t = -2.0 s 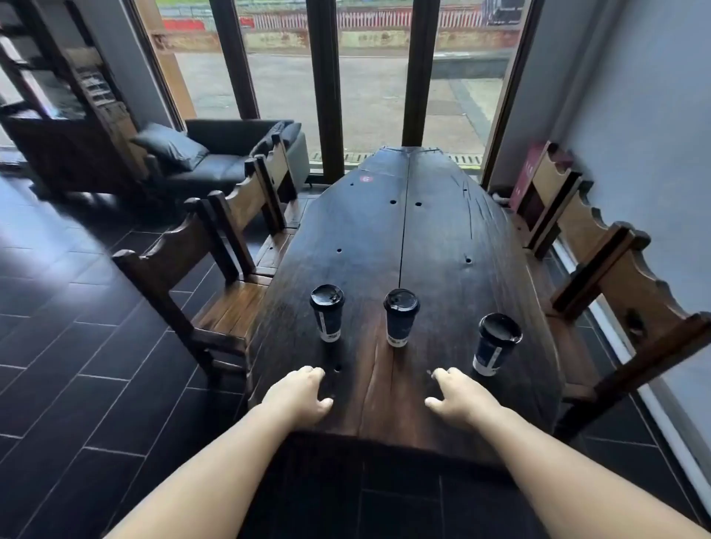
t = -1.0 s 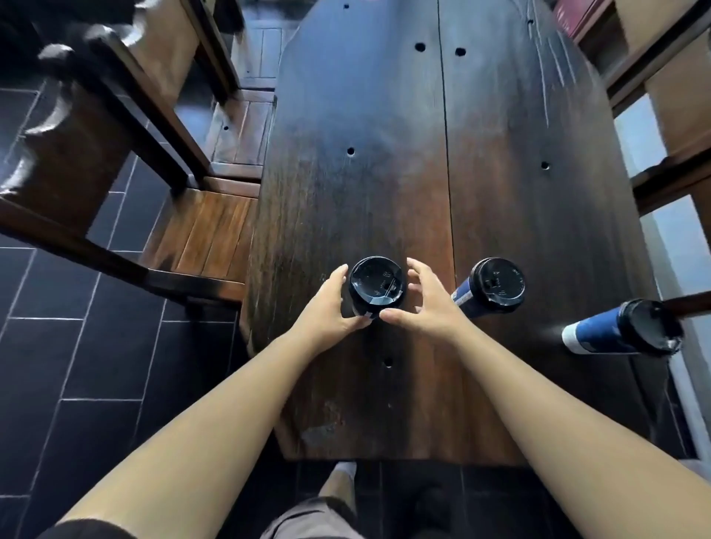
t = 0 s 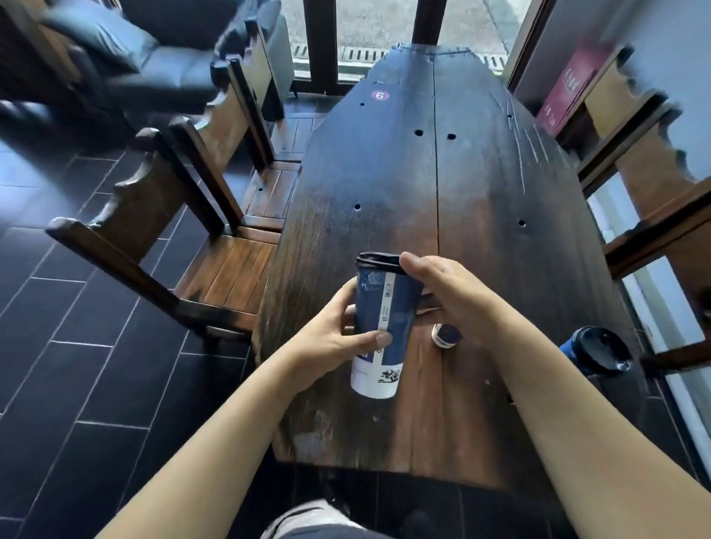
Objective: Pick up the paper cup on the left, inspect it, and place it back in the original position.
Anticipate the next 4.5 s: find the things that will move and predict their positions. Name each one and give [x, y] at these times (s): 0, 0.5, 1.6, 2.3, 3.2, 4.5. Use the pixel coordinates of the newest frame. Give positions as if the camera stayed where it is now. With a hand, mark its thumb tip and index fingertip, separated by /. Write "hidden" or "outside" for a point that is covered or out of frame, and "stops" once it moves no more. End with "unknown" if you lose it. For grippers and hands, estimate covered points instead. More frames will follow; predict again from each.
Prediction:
blue paper cup with black lid: [384, 323] [394, 339] [368, 322] [360, 333] [356, 346] [379, 339]
left hand: [390, 339]/[380, 279] [398, 362]/[389, 288] [368, 347]/[361, 302] [364, 356]/[354, 314] [366, 359]/[357, 325] [387, 352]/[377, 317]
right hand: [395, 259]/[392, 277] [411, 257]/[398, 285] [371, 325]/[378, 300] [346, 299]/[352, 302] [342, 309]/[355, 322] [383, 293]/[377, 274]

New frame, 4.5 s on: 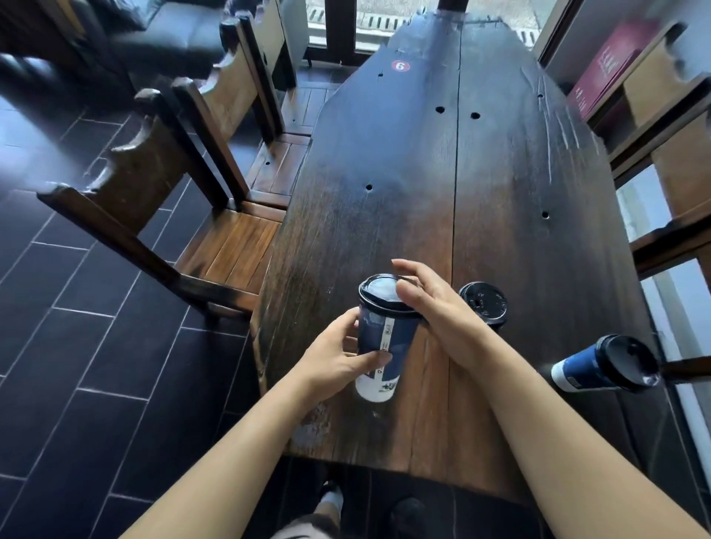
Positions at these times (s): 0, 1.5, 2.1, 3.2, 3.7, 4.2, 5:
blue paper cup with black lid: [386, 336] [434, 341] [429, 366] [425, 363] [417, 371] [437, 378] [434, 376]
left hand: [395, 352]/[385, 312] [331, 320]/[347, 322] [349, 330]/[372, 325] [329, 322]/[368, 324] [347, 348]/[368, 333] [361, 382]/[367, 325] [357, 348]/[374, 332]
right hand: [395, 288]/[388, 265] [527, 338]/[488, 340] [526, 345]/[481, 339] [482, 370]/[481, 329] [469, 371]/[470, 333] [497, 355]/[488, 341] [498, 377]/[492, 335]

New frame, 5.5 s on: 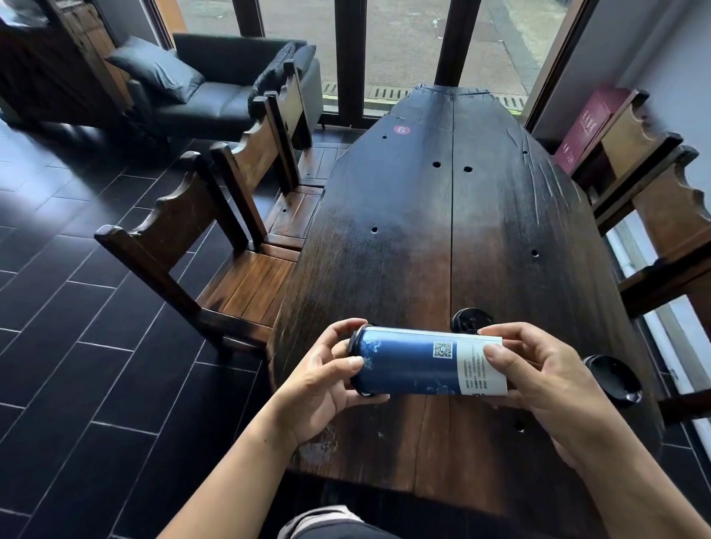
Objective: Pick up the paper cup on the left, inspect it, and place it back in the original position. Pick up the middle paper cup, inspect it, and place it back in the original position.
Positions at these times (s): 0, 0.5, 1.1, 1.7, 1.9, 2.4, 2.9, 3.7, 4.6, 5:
blue paper cup with black lid: [428, 361] [422, 366] [421, 362] [426, 328] [420, 340] [401, 345] [376, 309] [371, 300] stops
left hand: [366, 365]/[369, 327] [370, 339]/[385, 343] [370, 338]/[375, 321] [422, 325]/[413, 316] [422, 335]/[411, 312] [402, 333]/[396, 309] [367, 323]/[370, 291] [361, 319]/[364, 285] [347, 359]/[343, 332] [370, 377]/[363, 347]
right hand: [478, 345]/[476, 340] [469, 361]/[468, 332] [484, 362]/[467, 340] [481, 371]/[472, 344] [466, 373]/[457, 345] [417, 342]/[415, 329] [382, 326]/[391, 309] [377, 320]/[386, 306] [398, 356]/[410, 342] [432, 378]/[439, 359]

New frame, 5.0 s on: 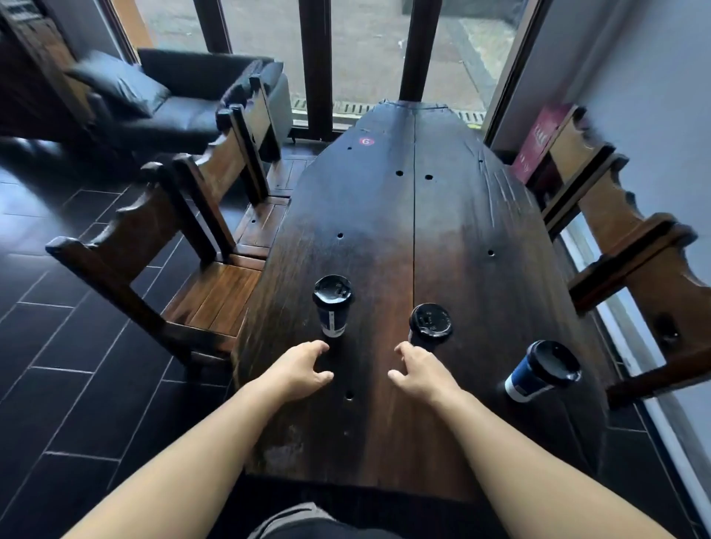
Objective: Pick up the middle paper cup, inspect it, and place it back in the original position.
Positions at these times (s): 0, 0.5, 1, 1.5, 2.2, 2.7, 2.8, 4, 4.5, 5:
blue paper cup with black lid: [429, 327] [429, 327] [427, 321] [426, 333] [435, 325] [441, 339] [440, 341] [426, 360] [427, 369] [423, 375]
left hand: [331, 373]/[325, 345] [395, 369]/[390, 342] [421, 346]/[419, 323] [425, 341]/[416, 329] [434, 374]/[409, 302] [453, 394]/[413, 308] [452, 395]/[411, 310] [422, 384]/[419, 350] [425, 388]/[421, 352] [425, 390]/[423, 352]
right hand: [391, 370]/[398, 352] [450, 366]/[462, 357] [412, 332]/[443, 303] [428, 303]/[438, 291] [462, 238]/[439, 259] [468, 248]/[443, 261] [468, 253]/[442, 263] [425, 333]/[424, 331] [404, 328]/[417, 342] [410, 337]/[421, 353]

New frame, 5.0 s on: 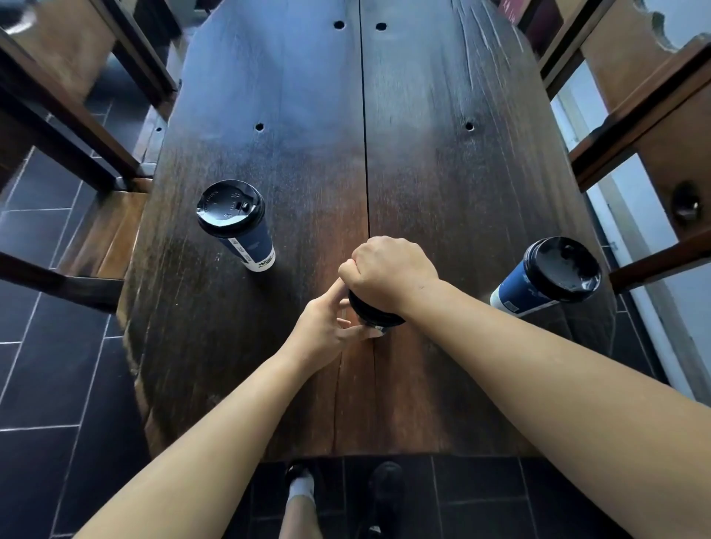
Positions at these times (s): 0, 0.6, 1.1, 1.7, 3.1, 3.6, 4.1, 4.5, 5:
blue paper cup with black lid: [375, 311] [376, 307] [382, 293] [411, 267] [325, 163] [266, 329] [248, 352] [280, 370] [261, 385]
left hand: [382, 329]/[374, 279] [378, 328]/[375, 283] [384, 324]/[377, 274] [419, 253]/[397, 210] [295, 329]/[290, 230] [84, 262]/[251, 306] [76, 372]/[209, 285] [133, 440]/[186, 283] [86, 334]/[248, 347]
right hand: [352, 260]/[370, 282] [352, 259]/[368, 279] [359, 218]/[369, 245] [450, 76]/[413, 83] unknown

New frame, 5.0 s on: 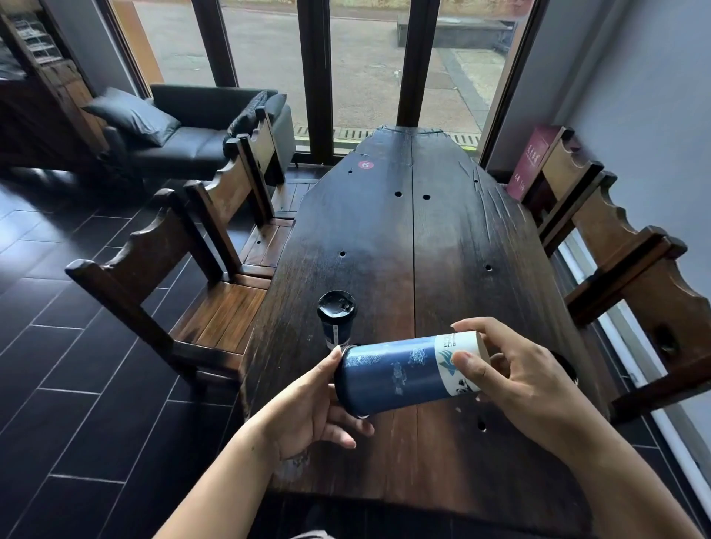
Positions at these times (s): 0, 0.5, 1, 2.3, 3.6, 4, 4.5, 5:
blue paper cup with black lid: [411, 372] [419, 377] [418, 367] [423, 350] [424, 351] [434, 354] [433, 354] [420, 338]
left hand: [345, 351]/[379, 375] [356, 380]/[363, 359] [353, 356]/[373, 352] [373, 371]/[373, 324] [376, 325]/[384, 309] [421, 323]/[395, 293] [436, 366]/[422, 337] [415, 358]/[416, 327]
right hand: [460, 357]/[452, 334] [467, 339]/[456, 348] [467, 342]/[461, 329] [479, 336]/[469, 325] [469, 362]/[458, 344] [446, 402]/[439, 383] [457, 372]/[447, 354] [428, 361]/[427, 338]

